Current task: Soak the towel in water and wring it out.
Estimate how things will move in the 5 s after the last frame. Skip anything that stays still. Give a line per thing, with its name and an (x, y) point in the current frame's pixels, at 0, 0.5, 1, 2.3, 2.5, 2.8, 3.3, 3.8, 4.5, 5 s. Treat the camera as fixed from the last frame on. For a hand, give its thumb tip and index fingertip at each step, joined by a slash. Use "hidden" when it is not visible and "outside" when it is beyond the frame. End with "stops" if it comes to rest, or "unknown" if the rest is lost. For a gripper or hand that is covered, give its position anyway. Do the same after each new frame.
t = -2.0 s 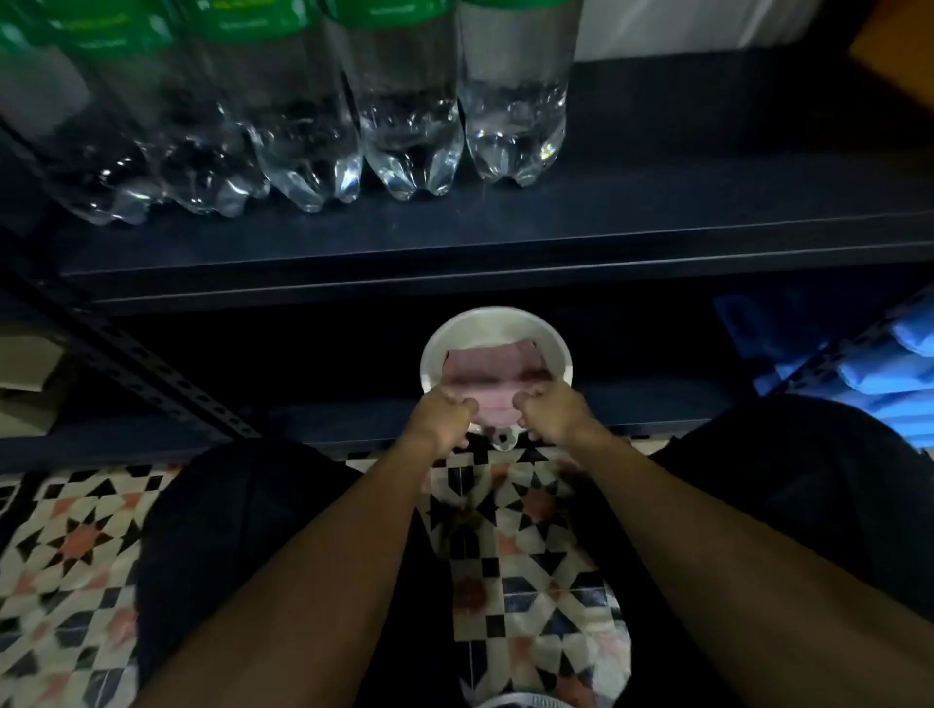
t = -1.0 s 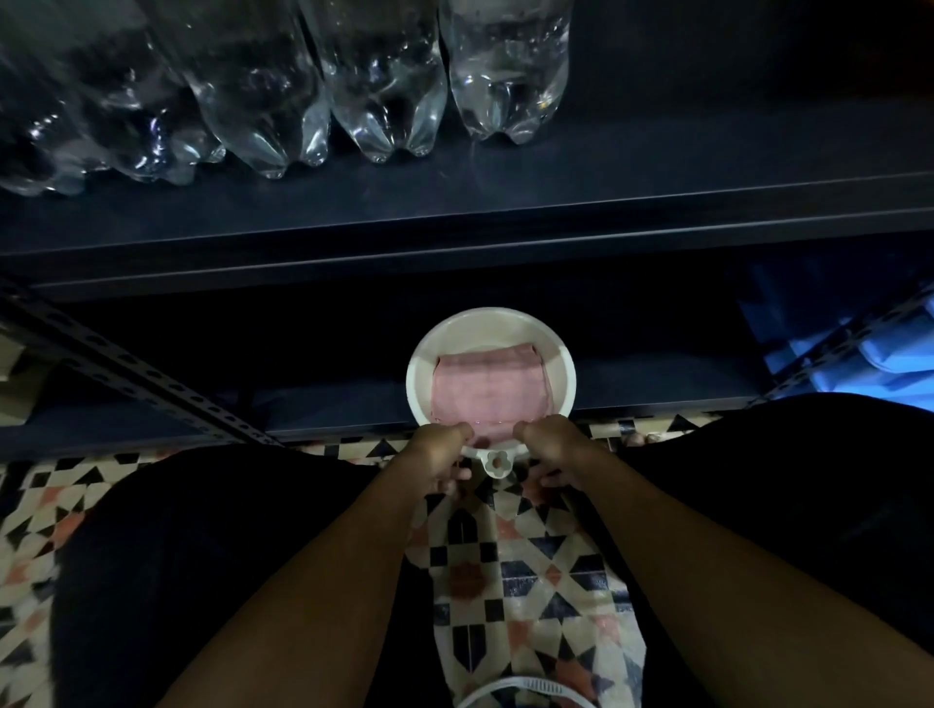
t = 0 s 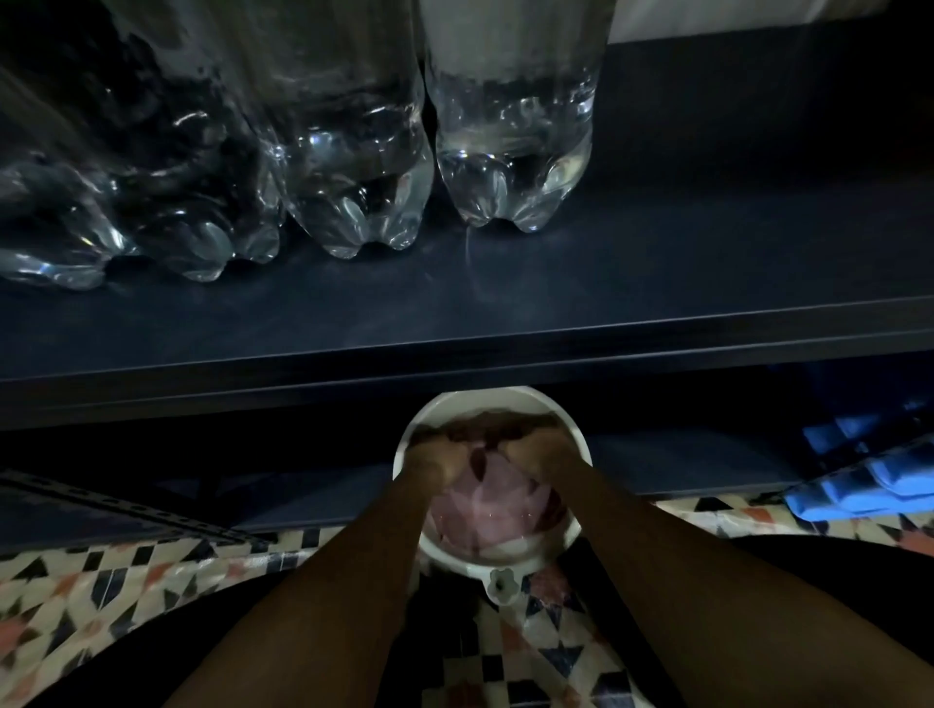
pink towel: (492, 499) (492, 497) (492, 486) (503, 456) (497, 453) (493, 468) (494, 463) (489, 462) (492, 440) (488, 440)
left hand: (466, 436)/(465, 451) (456, 442)/(442, 447) (427, 452)/(418, 452) (438, 444)/(441, 457) (439, 433)/(442, 439) (483, 438)/(475, 432) (485, 426)/(488, 438) (476, 425)/(479, 433) (475, 458)/(463, 421) (480, 421)/(477, 405)
right hand: (507, 436)/(511, 424) (516, 437)/(525, 434) (547, 424)/(555, 416) (567, 402)/(545, 394) (558, 414)/(542, 411) (505, 447)/(504, 443) (498, 430)/(493, 441) (490, 426)/(483, 439) (528, 420)/(501, 403) (515, 439)/(506, 435)

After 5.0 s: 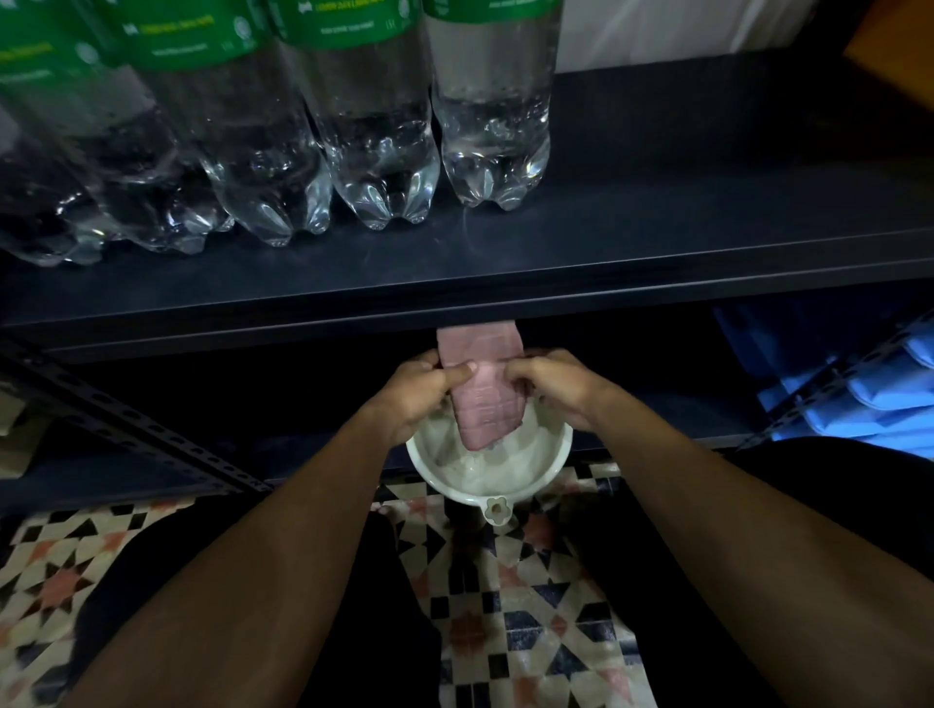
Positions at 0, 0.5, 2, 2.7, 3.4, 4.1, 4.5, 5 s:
left hand: (477, 368)/(474, 357) (472, 400)/(433, 352) (462, 386)/(444, 357) (472, 419)/(473, 373) (479, 419)/(481, 370) (468, 398)/(471, 382) (470, 388)/(475, 376) (469, 383)/(477, 376)
right hand: (505, 379)/(497, 378) (505, 394)/(505, 393) (515, 363)/(526, 349) (505, 415)/(491, 380) (503, 415)/(487, 375) (478, 404)/(486, 382) (494, 389)/(502, 388) (500, 384)/(503, 390)

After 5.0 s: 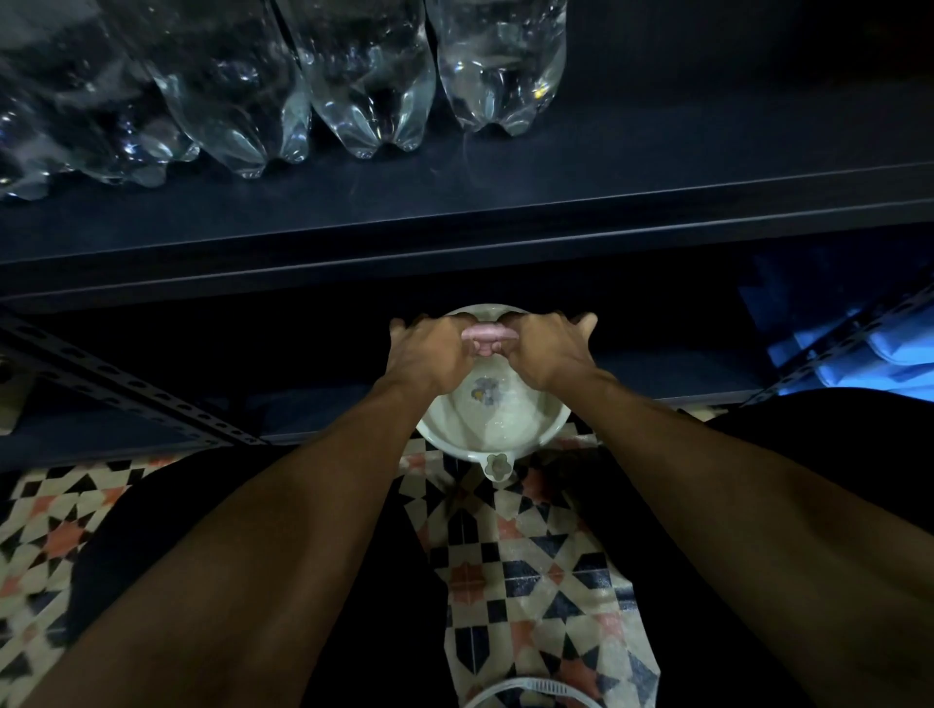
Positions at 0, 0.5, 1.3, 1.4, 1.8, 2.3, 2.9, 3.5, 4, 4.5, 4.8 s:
pink towel: (489, 336) (482, 338) (478, 334) (477, 335) (480, 333) (483, 330) (475, 332) (467, 336) (464, 346) (484, 348) (515, 345)
left hand: (470, 337)/(477, 330) (466, 342)/(469, 330) (485, 331)/(478, 334) (486, 332)/(471, 334) (486, 330)/(467, 336) (492, 327)/(476, 336) (482, 318)/(473, 329) (476, 318)/(462, 325) (468, 352)/(461, 346) (472, 350)/(470, 338) (485, 337)/(482, 318)
right hand: (502, 338)/(505, 344) (488, 336)/(494, 345) (485, 345)/(489, 342) (487, 346)/(490, 346) (491, 346)/(494, 350) (473, 358)/(496, 331) (489, 349)/(493, 346) (468, 348)/(473, 357) (463, 386)/(471, 365) (473, 365)/(494, 370) (475, 356)/(474, 363)

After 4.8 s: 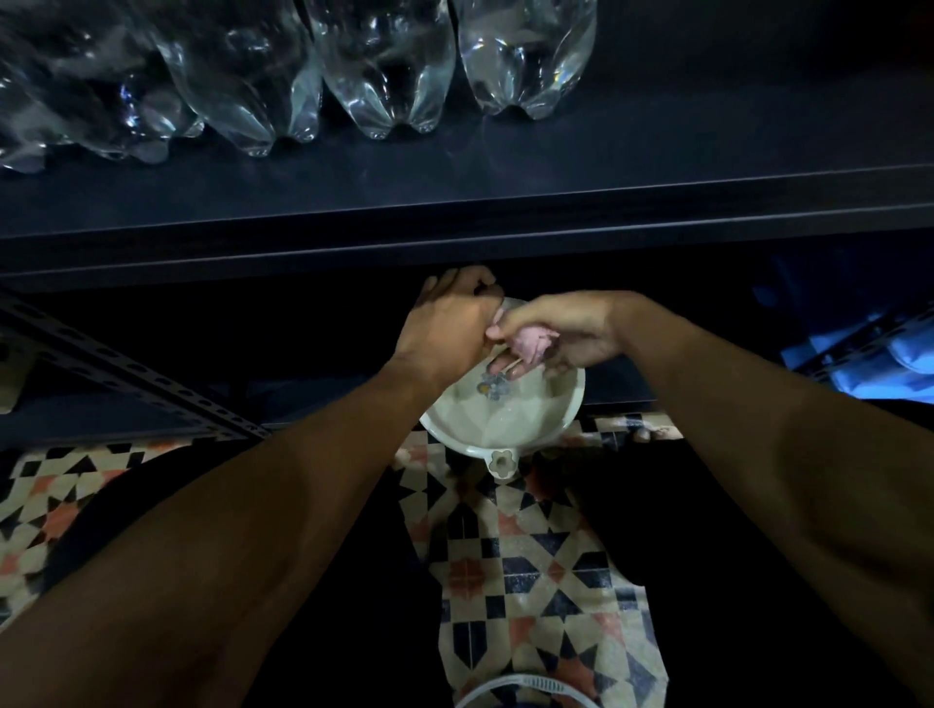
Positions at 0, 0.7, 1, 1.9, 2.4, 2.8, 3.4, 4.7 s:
pink towel: (525, 340) (499, 346) (492, 362) (500, 354) (515, 330) (534, 314) (521, 344) (490, 360)
left hand: (495, 331)/(491, 312) (485, 353)/(486, 345) (482, 372)/(483, 377) (504, 372)/(493, 351) (489, 336)/(491, 314) (514, 329)/(505, 292) (514, 321)/(514, 311) (475, 375)/(479, 374)
right hand: (484, 351)/(482, 357) (500, 381)/(501, 369) (496, 368)/(497, 335) (498, 386)/(503, 329) (500, 312)/(483, 352) (530, 274)/(465, 336) (485, 345)/(494, 355) (495, 357)/(492, 320)

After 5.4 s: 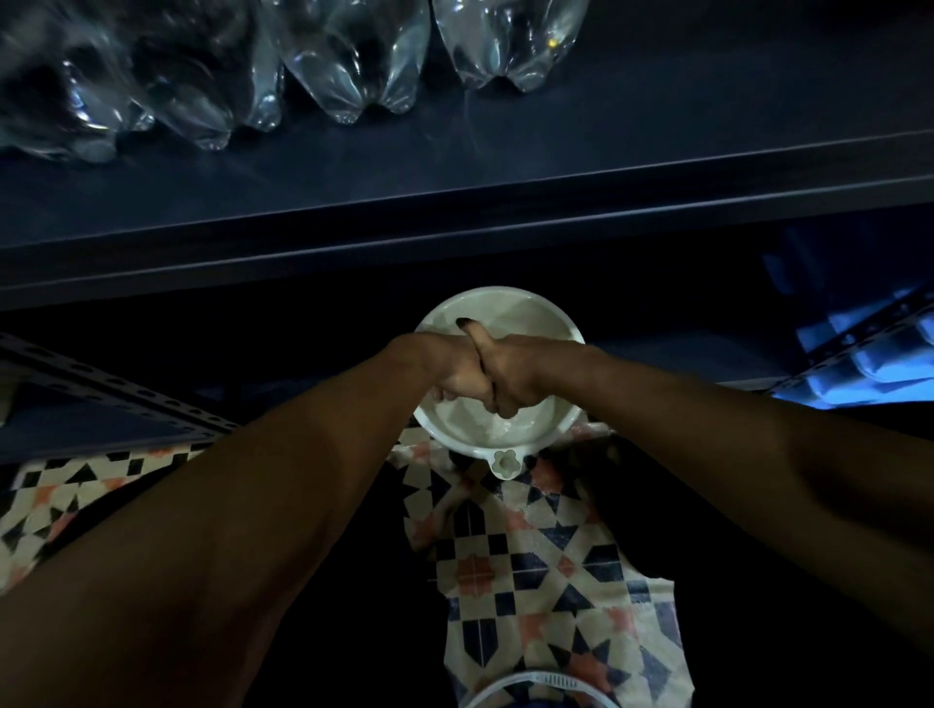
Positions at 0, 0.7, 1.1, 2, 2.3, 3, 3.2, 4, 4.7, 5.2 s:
pink towel: (487, 371) (521, 324) (502, 335) (488, 335) (495, 341) (496, 346) (505, 332) (500, 341) (491, 332) (493, 341)
left hand: (506, 405)/(487, 390) (519, 306)/(515, 295) (494, 318)/(493, 300) (480, 366)/(486, 365) (486, 375)/(488, 373) (505, 350)/(481, 339) (499, 338)/(487, 316) (488, 348)/(491, 334) (478, 359)/(491, 358) (498, 367)/(491, 353)
right hand: (499, 410)/(462, 319) (492, 310)/(433, 345) (475, 350)/(500, 336) (474, 331)/(483, 296) (485, 332)/(488, 301) (472, 345)/(485, 365) (486, 317)/(463, 365) (498, 347)/(497, 303) (483, 338)/(486, 302) (483, 355)/(502, 335)

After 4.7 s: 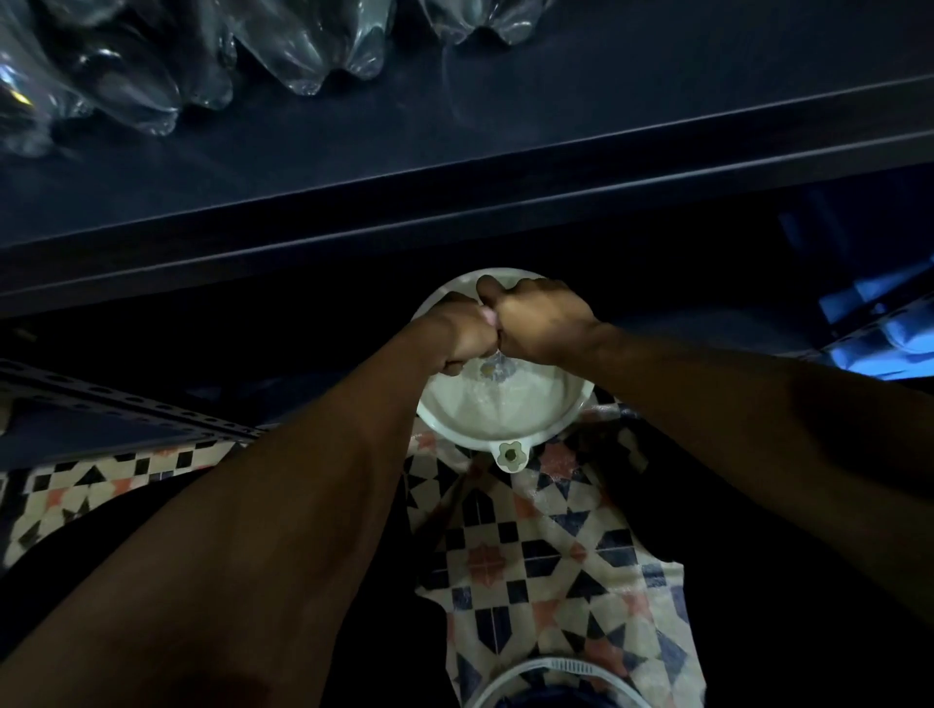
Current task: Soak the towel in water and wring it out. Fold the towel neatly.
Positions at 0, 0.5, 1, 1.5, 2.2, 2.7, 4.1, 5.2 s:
pink towel: (490, 320) (493, 329) (480, 306) (482, 314) (492, 404) (504, 374) (507, 369) (558, 387)
left hand: (478, 349)/(491, 348) (499, 356)/(492, 341) (498, 305)/(483, 303) (497, 327)/(460, 332) (496, 369)/(503, 368) (412, 347)/(413, 343) (417, 375)/(427, 362) (426, 335)/(439, 345)
right hand: (482, 326)/(484, 287) (483, 344)/(503, 321) (473, 336)/(499, 298) (480, 351)/(489, 313) (516, 329)/(496, 370) (540, 317)/(521, 335) (578, 306)/(551, 300) (661, 253)/(623, 274)

